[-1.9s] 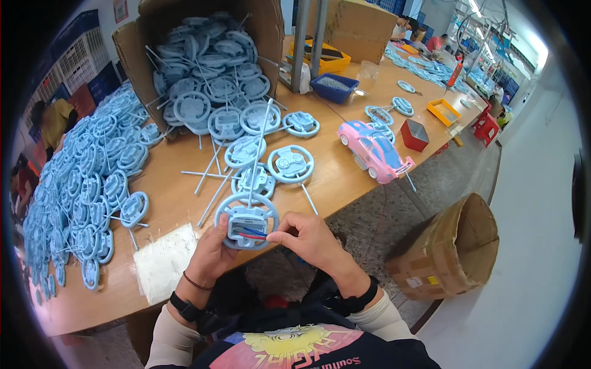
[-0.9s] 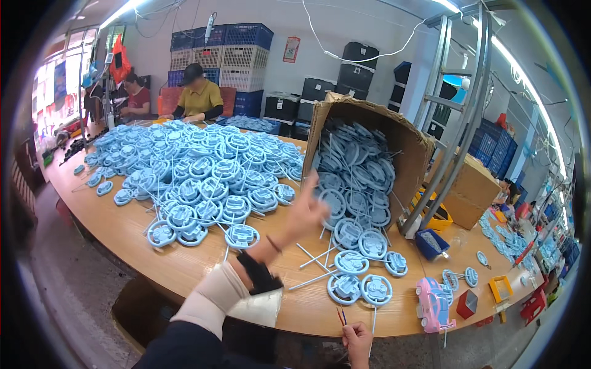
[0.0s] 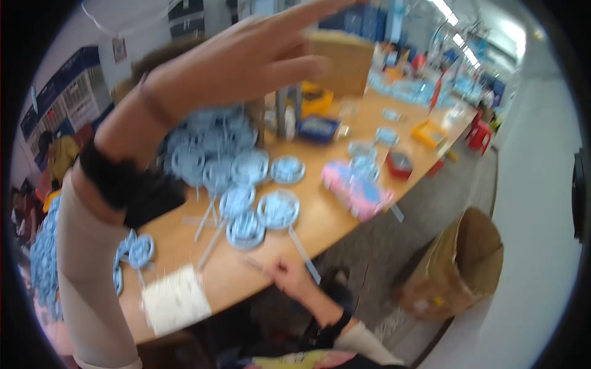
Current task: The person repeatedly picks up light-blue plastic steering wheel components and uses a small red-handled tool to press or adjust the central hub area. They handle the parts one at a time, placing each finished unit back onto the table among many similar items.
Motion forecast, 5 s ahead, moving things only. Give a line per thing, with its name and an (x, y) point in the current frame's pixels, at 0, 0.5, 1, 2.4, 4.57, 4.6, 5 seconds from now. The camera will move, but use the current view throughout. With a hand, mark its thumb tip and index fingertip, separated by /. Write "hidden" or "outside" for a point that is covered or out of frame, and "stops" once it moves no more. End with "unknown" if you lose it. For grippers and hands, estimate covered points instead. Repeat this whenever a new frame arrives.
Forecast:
red and blue wire probe: (255, 264) (251, 266) (267, 257) (251, 280) (256, 250) stops
light-blue toy steering wheel: (278, 209) (283, 209) (249, 237) (148, 212) hidden hidden hidden
light-blue toy steering wheel: (287, 170) (287, 170) (287, 170) (287, 170) (248, 236) (248, 236) (256, 241)
left hand: (312, 65)/(343, 10) (269, 229)/(283, 211) (234, 218)/(238, 223) (135, 220)/(143, 207) (230, 237)/(238, 233) (226, 237)/(234, 233) (234, 241)/(241, 233)
right hand: (266, 270)/(272, 275) (265, 274)/(270, 275) (281, 264)/(289, 264) (266, 283)/(275, 281) (272, 255)/(278, 258) (269, 256)/(277, 259) (274, 258)/(284, 258)

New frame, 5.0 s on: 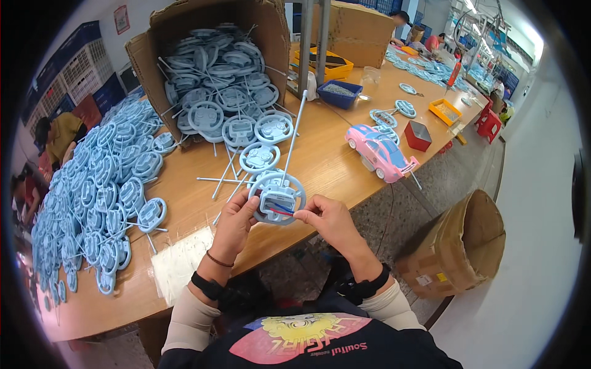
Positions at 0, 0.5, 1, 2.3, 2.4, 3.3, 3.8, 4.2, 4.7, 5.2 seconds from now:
red and blue wire probe: (283, 210) (280, 216) (274, 209) (290, 202) (268, 213) (244, 255) (256, 225) (260, 231) (279, 209) (289, 196)
light-blue toy steering wheel: (278, 198) (276, 203) (102, 150) hidden hidden hidden hidden hidden hidden hidden
light-blue toy steering wheel: (261, 178) (261, 178) (261, 178) (262, 256) (242, 263) (205, 210) (245, 215) (257, 220) (117, 171) hidden
left hand: (255, 198)/(262, 190) (253, 197)/(273, 195) (126, 174)/(142, 157) (268, 258)/(273, 238) (258, 274)/(265, 254) (187, 207)/(194, 201) (219, 210)/(228, 202) (224, 218)/(243, 211) (91, 170)/(94, 163) (276, 303)/(275, 291)
right hand: (298, 215)/(307, 215) (297, 221)/(304, 221) (288, 215)/(293, 220) (296, 206)/(302, 213) (277, 218)/(284, 225) (260, 250)/(271, 246) (275, 225)/(291, 221) (280, 230)/(291, 229) (293, 212)/(299, 217) (302, 203)/(307, 210)

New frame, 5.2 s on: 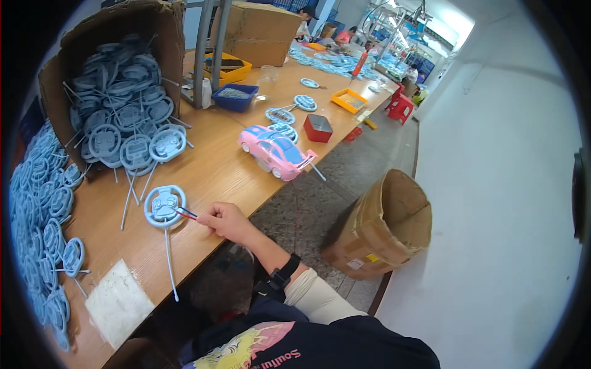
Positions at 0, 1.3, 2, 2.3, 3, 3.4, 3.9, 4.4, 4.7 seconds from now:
red and blue wire probe: (187, 213) (187, 218) (200, 202) (212, 194) (200, 193) (204, 206) (215, 237) (204, 211) (200, 201)
left hand: (205, 324)/(202, 312) (204, 334)/(202, 326) (112, 331)/(108, 319) unknown
right hand: (201, 218)/(208, 224) (200, 222)/(208, 227) (211, 208)/(215, 212) (222, 201)/(227, 206) (212, 200)/(218, 205) (217, 212)/(222, 215) (225, 233)/(225, 233) (217, 217)/(221, 220) (214, 209)/(218, 213)

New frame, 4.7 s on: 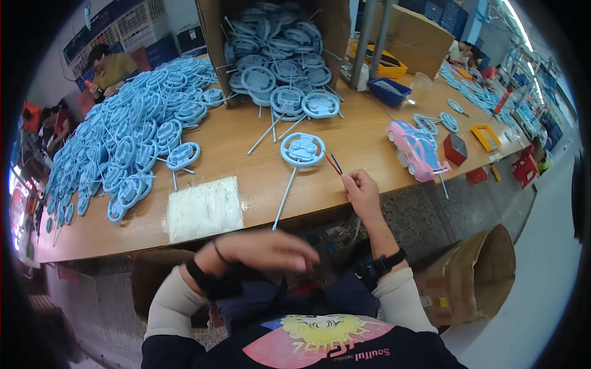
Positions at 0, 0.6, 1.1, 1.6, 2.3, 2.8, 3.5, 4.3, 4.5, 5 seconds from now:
red and blue wire probe: (334, 164) (339, 163) (297, 178) (294, 182) (283, 190) (305, 171) (320, 152) (302, 168) (298, 163) (292, 173)
light-blue toy steering wheel: (302, 149) (302, 149) (283, 164) (289, 170) (254, 175) hidden hidden hidden hidden hidden
light-blue toy steering wheel: (320, 104) (320, 104) (320, 104) (320, 104) (320, 104) (320, 104) (266, 132) (286, 150) (292, 147) (289, 159)
left hand: (303, 264)/(315, 259) (286, 147)/(289, 137) (260, 161)/(267, 157) (265, 167)/(273, 161) (232, 167)/(249, 163) (289, 128)/(293, 100) (249, 122)/(260, 120) (264, 147)/(273, 143) (267, 144)/(278, 142) (263, 151)/(284, 156)
right hand: (344, 176)/(346, 182) (346, 174)/(346, 180) (314, 184)/(320, 187) (312, 186)/(320, 190) (302, 195)/(309, 198) (314, 177)/(316, 184) (324, 164)/(322, 172) (319, 173)/(327, 177) (316, 169)/(326, 170) (308, 179)/(322, 184)

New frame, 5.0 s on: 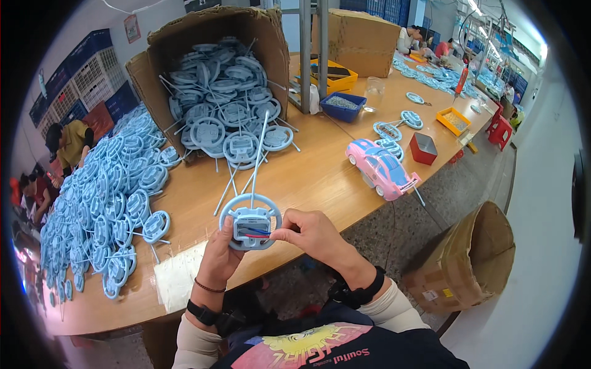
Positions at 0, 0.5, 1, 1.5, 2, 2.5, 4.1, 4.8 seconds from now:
red and blue wire probe: (258, 233) (266, 226) (269, 226) (271, 218) (267, 228) (261, 235) (273, 225) (263, 229)
light-blue toy steering wheel: (250, 222) (113, 162) hidden hidden hidden hidden hidden hidden
light-blue toy steering wheel: (242, 148) (242, 148) (246, 148) (247, 204) (261, 218) (255, 224) hidden hidden
light-blue toy steering wheel: (208, 132) (208, 132) (208, 132) (208, 132) (208, 132) (208, 132) (235, 185) (243, 215)
left hand: (225, 217)/(247, 215) (141, 166)/(150, 154) (234, 147)/(221, 151) (231, 205)/(238, 203) (238, 218)/(249, 215) (232, 222)/(245, 215) (214, 181)/(215, 172) (225, 212)/(232, 209)
right hand: (273, 237)/(289, 235) (282, 232)/(293, 232) (284, 230)/(292, 232) (285, 223)/(298, 223) (282, 231)/(296, 229) (278, 237)/(289, 237) (285, 232)/(291, 234) (279, 232)/(285, 233)

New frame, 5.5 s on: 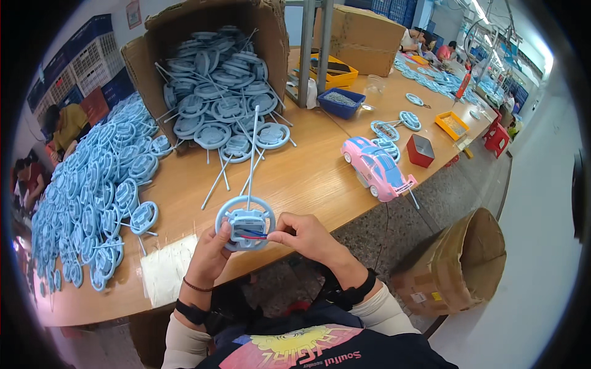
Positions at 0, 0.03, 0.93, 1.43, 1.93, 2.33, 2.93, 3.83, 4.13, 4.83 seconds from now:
red and blue wire probe: (254, 235) (254, 234) (251, 237) (258, 221) (291, 208) (289, 207) (261, 226) (246, 246) (236, 248) (289, 198)
light-blue toy steering wheel: (246, 223) (245, 221) (246, 222) (80, 147) hidden hidden hidden hidden hidden hidden
light-blue toy steering wheel: (272, 136) (272, 136) (272, 136) (272, 136) (271, 135) (266, 220) (226, 224) (235, 235) (200, 235) hidden
light-blue toy steering wheel: (237, 148) (237, 148) (237, 148) (237, 148) (237, 148) (237, 148) (237, 148) (237, 148) (237, 148) (249, 165)
left hand: (225, 222)/(241, 215) (224, 220)/(241, 213) (222, 221)/(242, 215) (150, 153)/(162, 143) (279, 150)/(278, 141) (256, 211)/(269, 197) (214, 223)/(223, 218) (213, 233)/(235, 229) (172, 225)/(189, 218) (263, 182)/(258, 172)
right hand: (271, 236)/(282, 235) (270, 236)/(282, 235) (269, 239)/(280, 239) (274, 229)/(281, 232) (297, 218)/(297, 217) (286, 218)/(286, 215) (270, 230)/(279, 226) (262, 247)/(273, 242) (255, 249)/(266, 245) (286, 215)/(288, 214)

